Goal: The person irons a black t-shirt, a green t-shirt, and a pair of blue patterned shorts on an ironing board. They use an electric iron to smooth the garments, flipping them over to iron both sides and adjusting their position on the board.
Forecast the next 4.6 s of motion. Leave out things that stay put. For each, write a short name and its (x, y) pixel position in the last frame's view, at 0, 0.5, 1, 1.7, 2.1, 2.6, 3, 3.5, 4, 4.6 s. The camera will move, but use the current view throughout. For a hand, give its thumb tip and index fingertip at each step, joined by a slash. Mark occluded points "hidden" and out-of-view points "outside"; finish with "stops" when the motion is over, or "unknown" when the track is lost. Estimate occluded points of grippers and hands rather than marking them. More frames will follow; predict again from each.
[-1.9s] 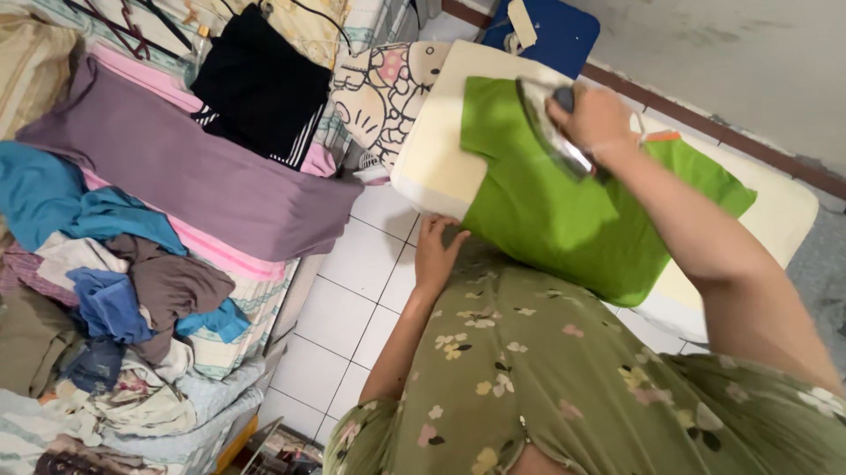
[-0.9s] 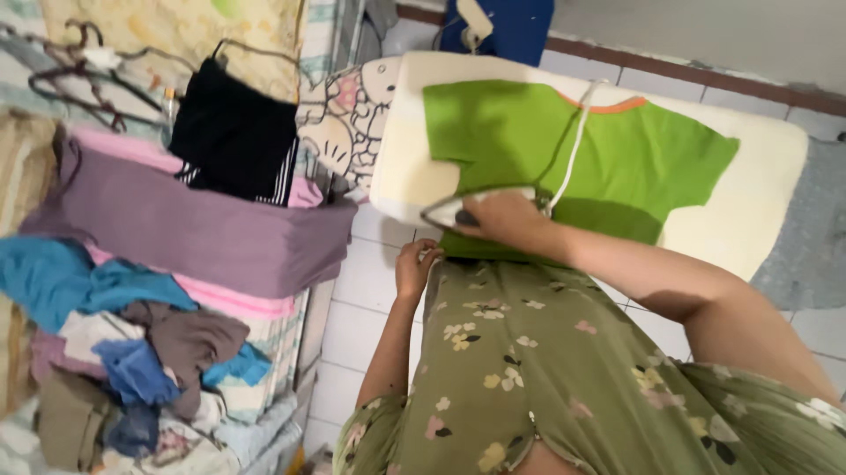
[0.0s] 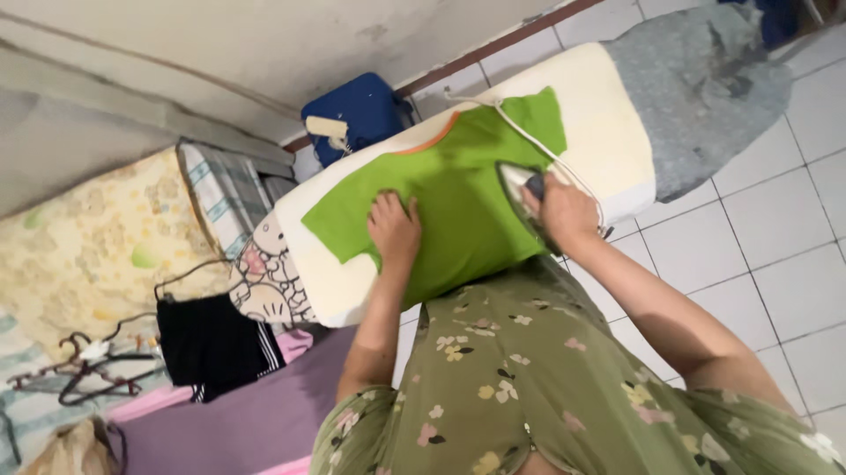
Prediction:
electric iron: (531, 198) (533, 215) (502, 127) (460, 176) (428, 144) (396, 142) (425, 180) (598, 138) (603, 149) (603, 149)
green t-shirt with truck print: (449, 205) (449, 205) (449, 205) (449, 205) (449, 205) (449, 205) (449, 205) (411, 226) (381, 243) (377, 246)
left hand: (414, 200)/(394, 191) (499, 112)/(501, 106) (459, 83)/(453, 65) (317, 180)/(313, 187) (317, 194)/(312, 197) (316, 197)/(311, 200) (312, 193)/(306, 197) (264, 260)/(264, 263) (320, 205)/(319, 197) (448, 131)/(449, 129)
right hand: (517, 192)/(544, 190) (522, 213)/(541, 210) (490, 106)/(513, 104) (456, 191)/(467, 170) (419, 165)/(429, 139) (380, 149)/(395, 127) (411, 182)/(426, 159) (585, 116)/(618, 114) (452, 205)/(464, 187) (464, 191)/(475, 193)

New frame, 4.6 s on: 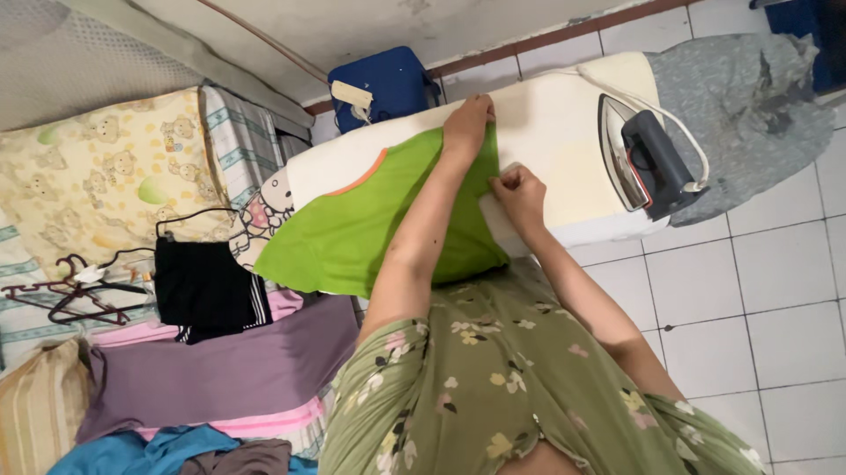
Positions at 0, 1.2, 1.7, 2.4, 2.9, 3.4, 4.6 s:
electric iron: (645, 161) (477, 137) (525, 136) (661, 135) (661, 135) (661, 135) (542, 100)
green t-shirt with truck print: (397, 222) (400, 227) (400, 227) (403, 225) (435, 256) (449, 149) (458, 179)
left hand: (487, 116)/(488, 115) (425, 209)/(417, 200) (356, 263)/(335, 276) (310, 290)/(312, 282) (311, 260)/(307, 246) (325, 88)/(324, 88) (573, 235)/(574, 228)
right hand: (492, 181)/(503, 185) (459, 112)/(484, 111) (511, 107)/(538, 108) (570, 152)/(567, 150) (561, 180)/(544, 177) (528, 42)/(536, 27) (528, 102)/(556, 87)

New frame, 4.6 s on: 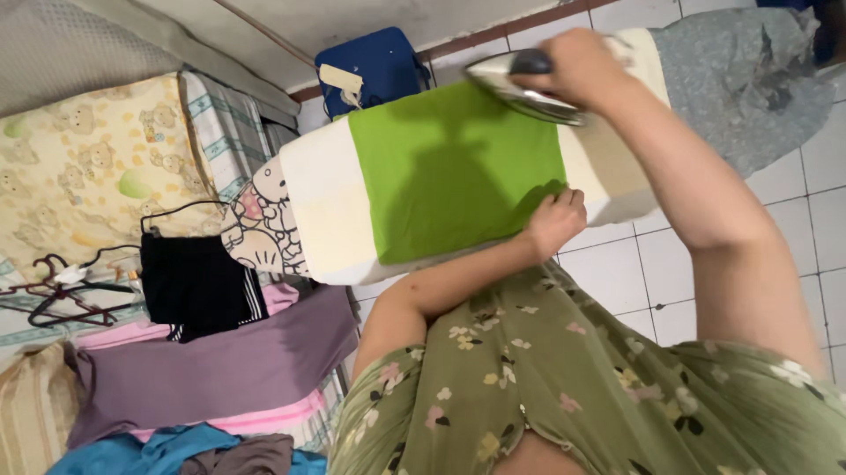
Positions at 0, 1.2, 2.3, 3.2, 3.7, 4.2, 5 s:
electric iron: (531, 83) (484, 116) (407, 121) (406, 176) (403, 189) (404, 228) (462, 162)
left hand: (566, 220)/(567, 212) (370, 189)/(356, 194) (377, 203)/(371, 205) (396, 242)/(386, 249) (400, 255)/(388, 265) (331, 263)/(332, 273) (365, 203)/(347, 201)
right hand: (517, 85)/(545, 69) (463, 97)/(491, 94) (375, 105)/(401, 93) (382, 174)/(397, 156) (376, 185)/(393, 171) (390, 245)/(405, 227) (439, 172)/(457, 152)

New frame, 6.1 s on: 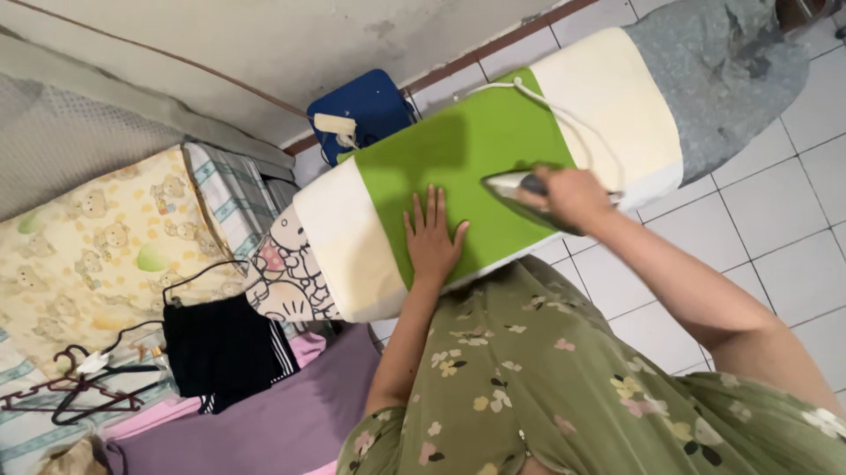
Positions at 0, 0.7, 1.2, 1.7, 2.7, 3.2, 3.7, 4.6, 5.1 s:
electric iron: (535, 195) (574, 162) (588, 157) (592, 122) (407, 154) (407, 154) (407, 154) (548, 66) (495, 156)
green t-shirt with truck print: (465, 178) (465, 178) (465, 178) (465, 178) (412, 186) (340, 109) (385, 119) (453, 141) (448, 157)
left hand: (467, 222)/(438, 190) (436, 212)/(409, 194) (544, 258)/(545, 249) (559, 226)/(568, 221) (365, 253)/(357, 255) (248, 110)/(261, 107) (277, 195)/(286, 178) (372, 148)/(368, 159) (362, 158)/(362, 172)
right hand: (519, 196)/(537, 178) (538, 172)/(565, 173) (540, 169)/(566, 163) (588, 77)/(620, 71) (482, 182)/(502, 166) (403, 108)/(411, 69) (523, 70)/(523, 66) (562, 29)/(596, 19) (532, 150)/(557, 135)

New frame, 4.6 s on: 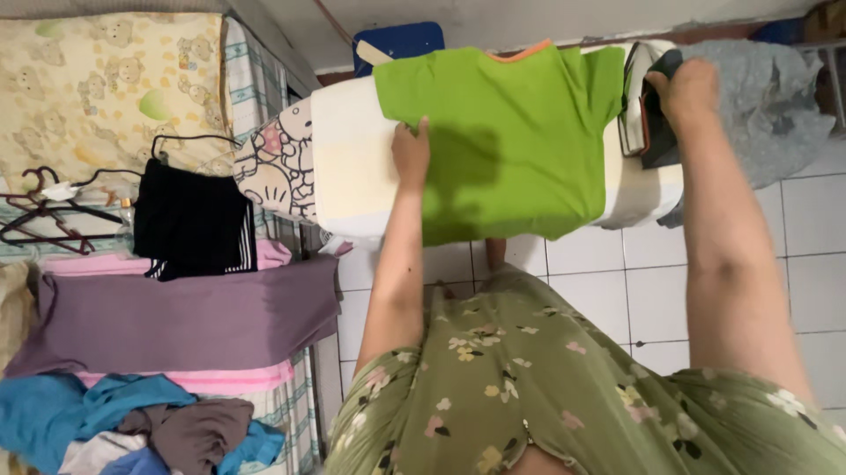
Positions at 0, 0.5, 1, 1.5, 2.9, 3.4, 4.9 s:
electric iron: (653, 103) (595, 172) (533, 131) (561, 176) (774, 155) (774, 155) (689, 153)
green t-shirt with truck print: (509, 142) (499, 156) (497, 153) (497, 153) (566, 154) (544, 176) (503, 185)
left hand: (422, 120)/(413, 129) (408, 126)/(403, 140) (410, 125)/(408, 137) (400, 118)/(398, 121) (547, 111)/(561, 102) (498, 137)/(504, 138) (344, 153)/(326, 161)
right hand: (650, 74)/(685, 77) (586, 180)/(613, 175) (509, 136)/(533, 131) (533, 180)/(557, 174) (590, 183)/(610, 167) (610, 143)/(618, 135) (692, 109)/(742, 125)

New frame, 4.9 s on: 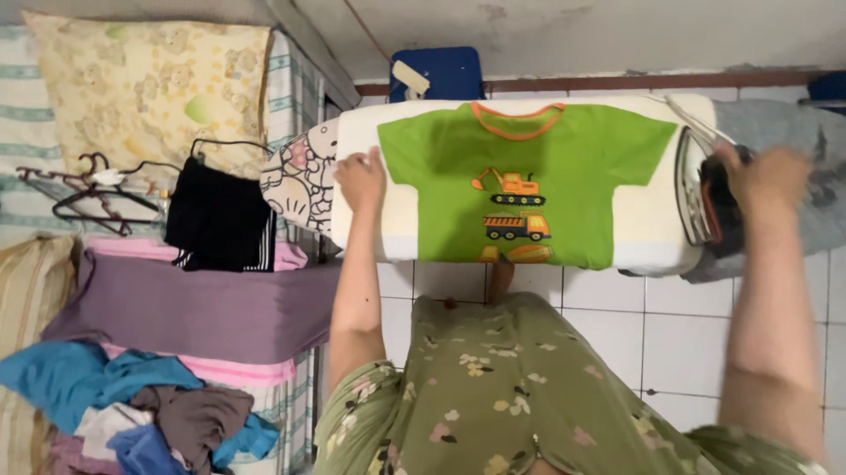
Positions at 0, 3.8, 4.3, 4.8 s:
electric iron: (711, 195) hidden hidden (620, 176)
small spray bottle: (163, 211) (480, 287) (553, 276) (497, 312)
left hand: (376, 150)/(358, 155) (497, 309)/(488, 296) (563, 298)/(549, 286) (509, 320)/(499, 307)

